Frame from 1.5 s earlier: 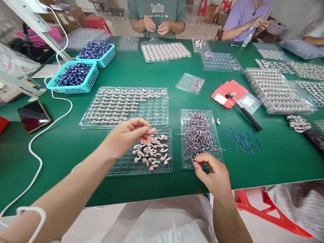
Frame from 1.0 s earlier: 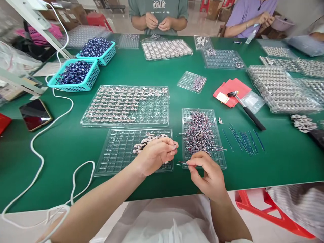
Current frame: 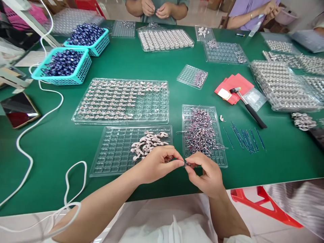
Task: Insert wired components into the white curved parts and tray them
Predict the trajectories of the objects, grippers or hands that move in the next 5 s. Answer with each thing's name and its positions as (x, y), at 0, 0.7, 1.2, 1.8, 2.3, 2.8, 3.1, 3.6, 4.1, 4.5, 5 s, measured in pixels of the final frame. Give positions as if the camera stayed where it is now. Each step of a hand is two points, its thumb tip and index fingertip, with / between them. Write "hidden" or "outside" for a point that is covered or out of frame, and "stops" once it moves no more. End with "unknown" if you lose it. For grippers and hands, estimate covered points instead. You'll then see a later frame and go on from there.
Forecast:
white curved plastic part: hidden hidden (171, 160) (173, 160) (181, 156) (184, 156) stops
small wired component: (185, 163) (187, 164) (189, 163) (191, 162) (193, 158) (194, 158) (194, 158) (195, 158) (193, 158) (190, 159) (187, 159)
left hand: (183, 162)/(184, 167) (186, 162)/(182, 166) (187, 163)/(183, 167) (185, 161)/(185, 165) (181, 156)/(187, 158) (185, 157)/(186, 156) (185, 158)/(188, 158) (185, 160)/(189, 158) (186, 159)/(187, 157) (184, 157)/(186, 157) (183, 157)/(185, 156)
right hand: (189, 167)/(186, 164) (192, 165)/(189, 166) (194, 162)/(192, 167) (196, 161)/(194, 164) (200, 159)/(198, 160) (202, 159)/(200, 161) (200, 158)/(198, 162) (200, 157)/(199, 161) (197, 161)/(196, 162) (193, 161)/(191, 163) (190, 161)/(187, 160)

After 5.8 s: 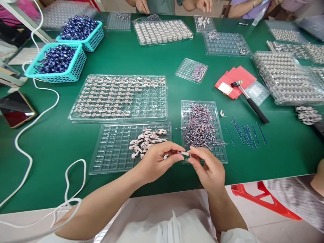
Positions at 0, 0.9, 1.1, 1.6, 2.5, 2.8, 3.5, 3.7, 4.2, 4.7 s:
white curved plastic part: (184, 154) (186, 157) (186, 158) (187, 160) (186, 161) (186, 161) (186, 161) (186, 160) (185, 156) (129, 142)
left hand: (182, 156)/(185, 154) (184, 159)/(189, 158) (185, 160)/(188, 159) (186, 163)/(189, 161) (185, 163)/(189, 160) (186, 164)/(189, 161) (186, 164)/(190, 161) (186, 163)/(189, 161) (185, 160)/(188, 157) (130, 143)/(131, 142)
right hand: (191, 160)/(189, 150) (191, 161)/(189, 158) (191, 162)/(189, 158) (191, 164)/(191, 161) (192, 164)/(190, 161) (192, 164)/(190, 161) (192, 164)/(190, 162) (192, 164)/(190, 161) (192, 162)/(192, 154) (196, 162)/(194, 156)

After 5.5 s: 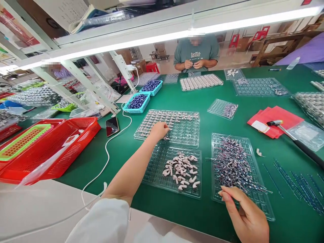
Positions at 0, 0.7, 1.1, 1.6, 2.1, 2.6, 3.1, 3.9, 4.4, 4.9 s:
white curved plastic part: hidden (192, 154) (215, 185) (211, 183) (205, 180) hidden hidden hidden hidden hidden
small wired component: hidden hidden hidden hidden (228, 181) (219, 191) (213, 191) (213, 191) (214, 192) (216, 193)
left hand: (169, 128)/(167, 127) (193, 156)/(192, 150) (214, 186)/(219, 188) (211, 185)/(216, 186) (204, 180)/(211, 186) (216, 192)/(215, 185) (213, 193)/(214, 194) (213, 188)/(210, 196) (214, 190)/(210, 193) (214, 190)/(209, 193)
right hand: (224, 196)/(221, 190) (255, 201)/(252, 195) (231, 193)/(225, 190) (230, 187)/(226, 188) (234, 189)/(231, 188) (224, 196)/(220, 195) (217, 196)/(214, 193) (218, 196)/(214, 193) (219, 198)/(217, 194) (224, 198)/(221, 195)

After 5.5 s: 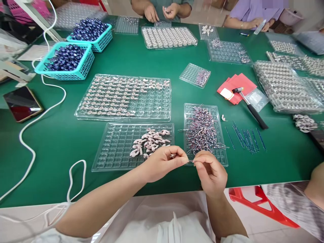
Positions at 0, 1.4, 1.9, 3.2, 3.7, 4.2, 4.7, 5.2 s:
small wired component: (191, 161) (191, 155) stops
left hand: (188, 160)/(186, 163) (182, 156)/(191, 150) (182, 155)/(191, 149) (185, 156)/(187, 153) (185, 157)/(188, 155) (184, 157)/(188, 155) (186, 157)/(190, 155) (186, 159)/(190, 158)
right hand: (198, 163)/(196, 163) (196, 159)/(194, 159) (195, 158)/(195, 159) (192, 157)/(189, 157) (190, 159)/(189, 153) (189, 162)/(191, 154) (191, 160)/(189, 158) (192, 161)/(188, 159)

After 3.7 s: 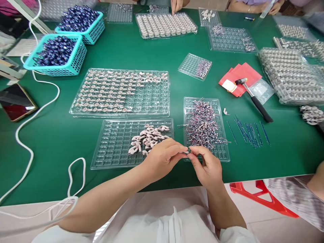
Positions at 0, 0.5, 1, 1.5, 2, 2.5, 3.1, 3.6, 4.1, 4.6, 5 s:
white curved plastic part: (186, 152) (186, 152) (186, 153) (187, 154) (187, 155) (187, 155) (145, 149) hidden hidden hidden hidden
white curved plastic part: hidden hidden hidden hidden hidden hidden hidden hidden hidden (178, 146) (182, 152)
left hand: (185, 153)/(188, 151) (184, 153)/(188, 151) (185, 153)/(189, 152) (186, 155)/(190, 154) (185, 156)/(191, 155) (186, 156)/(191, 155) (149, 156)/(149, 148) (129, 92)/(127, 93) unknown
right hand: (190, 155)/(189, 149) (189, 158)/(191, 150) (192, 156)/(189, 155) (192, 157)/(188, 156) (191, 159)/(189, 156) (192, 159)/(188, 155) (195, 158)/(191, 154) (193, 157)/(189, 153) (213, 156)/(211, 151) (199, 152)/(197, 152) (203, 153)/(201, 155)

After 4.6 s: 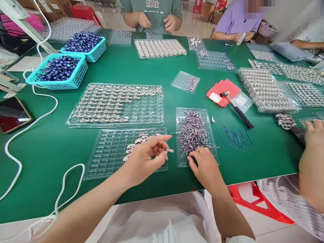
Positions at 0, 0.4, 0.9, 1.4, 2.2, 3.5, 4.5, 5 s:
white curved plastic part: (170, 151) (174, 157) hidden hidden hidden (165, 156) (174, 154) (175, 155)
small wired component: hidden (192, 156) (181, 165) (178, 162) (178, 160) (183, 160) (185, 157) (184, 156)
left hand: (167, 152)/(171, 142) (173, 157)/(177, 157) (170, 158)/(176, 159) (176, 160)/(173, 166) (177, 159)/(174, 164) (177, 158)/(175, 164) (177, 157)/(176, 149) (177, 158)/(176, 150)
right hand: (191, 157)/(190, 157) (194, 158)/(193, 160) (189, 167)/(185, 166) (183, 164)/(177, 160) (183, 162)/(179, 161) (190, 160)/(188, 161) (191, 159)/(190, 158) (190, 159)/(188, 158)

